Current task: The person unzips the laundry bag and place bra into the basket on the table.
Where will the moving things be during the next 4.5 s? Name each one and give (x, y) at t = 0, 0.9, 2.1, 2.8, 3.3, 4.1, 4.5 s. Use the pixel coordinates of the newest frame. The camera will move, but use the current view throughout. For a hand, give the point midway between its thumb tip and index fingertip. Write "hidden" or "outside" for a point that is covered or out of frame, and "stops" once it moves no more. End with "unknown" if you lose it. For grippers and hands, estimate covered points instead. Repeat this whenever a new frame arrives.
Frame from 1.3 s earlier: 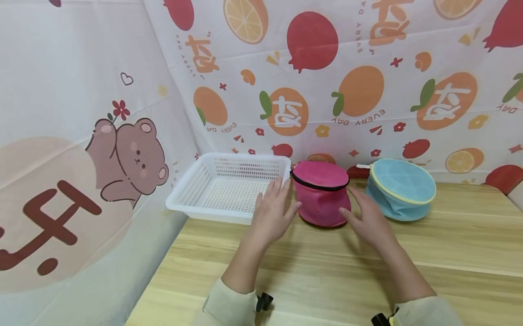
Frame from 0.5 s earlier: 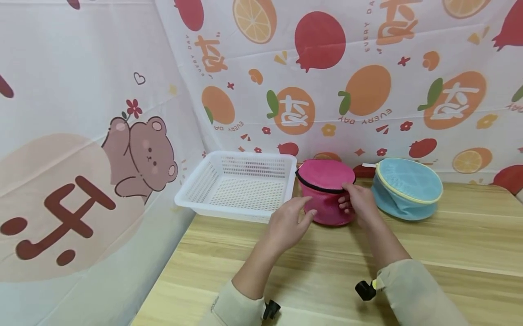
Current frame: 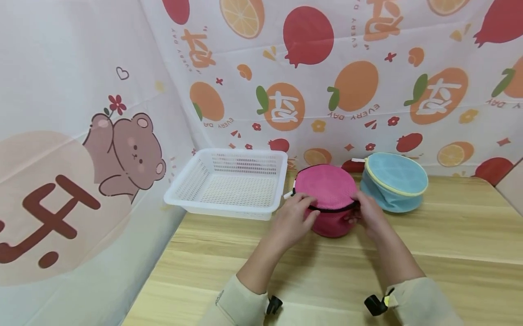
left hand: (305, 207) (312, 216) (309, 212) (310, 214) (309, 213) (311, 214) (301, 207)
right hand: (337, 198) (321, 207) (331, 211) (320, 213) (326, 208) stops

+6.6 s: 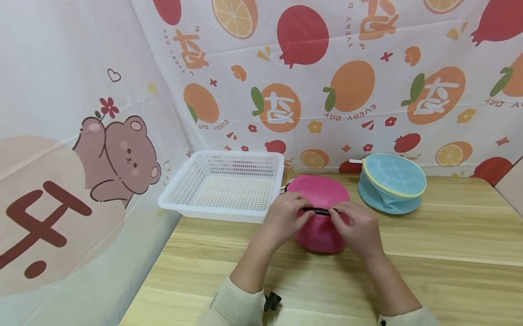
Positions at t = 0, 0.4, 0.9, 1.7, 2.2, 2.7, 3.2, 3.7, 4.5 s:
left hand: (301, 211) (310, 216) (295, 208) (305, 211) (309, 213) (310, 216) (289, 202) (310, 217) (291, 205)

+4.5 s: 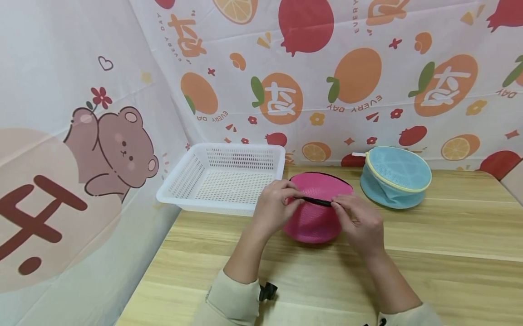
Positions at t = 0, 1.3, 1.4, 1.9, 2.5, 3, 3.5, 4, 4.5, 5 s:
pink mesh laundry bag: (315, 207) (314, 208) (314, 208) (314, 209) (317, 210) (318, 213) (317, 216) stops
left hand: (292, 201) (302, 215) (303, 215) (307, 212) (300, 202) (301, 211) (305, 219) (312, 213) (301, 206) (306, 179)
right hand: (320, 203) (330, 200) (327, 201) (324, 204) (330, 200) (348, 193) (330, 200) (329, 208) (333, 209) (333, 210)

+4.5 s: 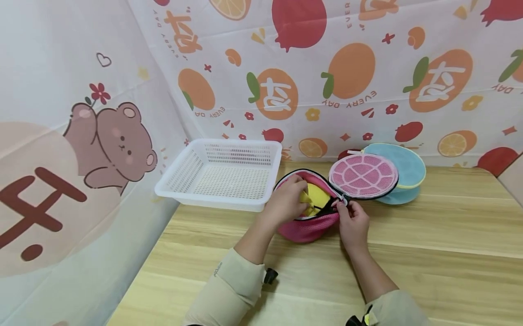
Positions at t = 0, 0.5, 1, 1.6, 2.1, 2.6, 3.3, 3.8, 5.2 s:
yellow bra with black straps: (313, 197) (310, 192) (317, 202) (310, 200) (297, 171) (243, 143) (254, 179) (246, 183) (246, 183)
black bra: hidden hidden hidden (322, 206) (322, 206) (322, 206) (322, 206) (322, 206) (299, 172)
left hand: (294, 201) (299, 175) (305, 207) (299, 196) (278, 156) (221, 133) (234, 166) (266, 173) (277, 156)

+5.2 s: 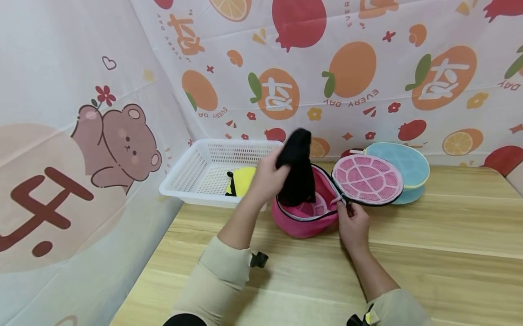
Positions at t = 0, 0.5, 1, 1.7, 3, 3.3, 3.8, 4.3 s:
pink mesh laundry bag: (308, 206) (307, 202) (305, 201) (309, 201) (301, 178) stops
blue mesh laundry bag: (402, 172) (402, 172) (402, 172) (402, 172) (388, 171) (390, 172) (403, 189) hidden
black bra: (297, 169) (230, 141) (222, 161) (215, 180) stops
left hand: (277, 155) (207, 133) unknown
right hand: (328, 208) (329, 208) (328, 208) (331, 201) (371, 188) (387, 188) (424, 204) unknown

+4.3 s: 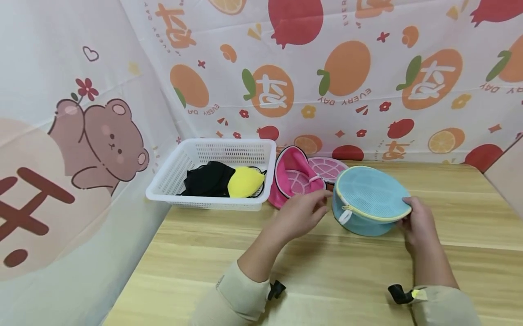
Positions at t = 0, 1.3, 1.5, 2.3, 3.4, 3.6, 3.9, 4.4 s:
blue mesh laundry bag: hidden (358, 197) (357, 198) (359, 202) (349, 203) (348, 204) (346, 207) (343, 209)
left hand: (317, 204) (324, 205) (324, 204) (338, 207) (329, 202) (326, 201) (324, 201) (325, 206)

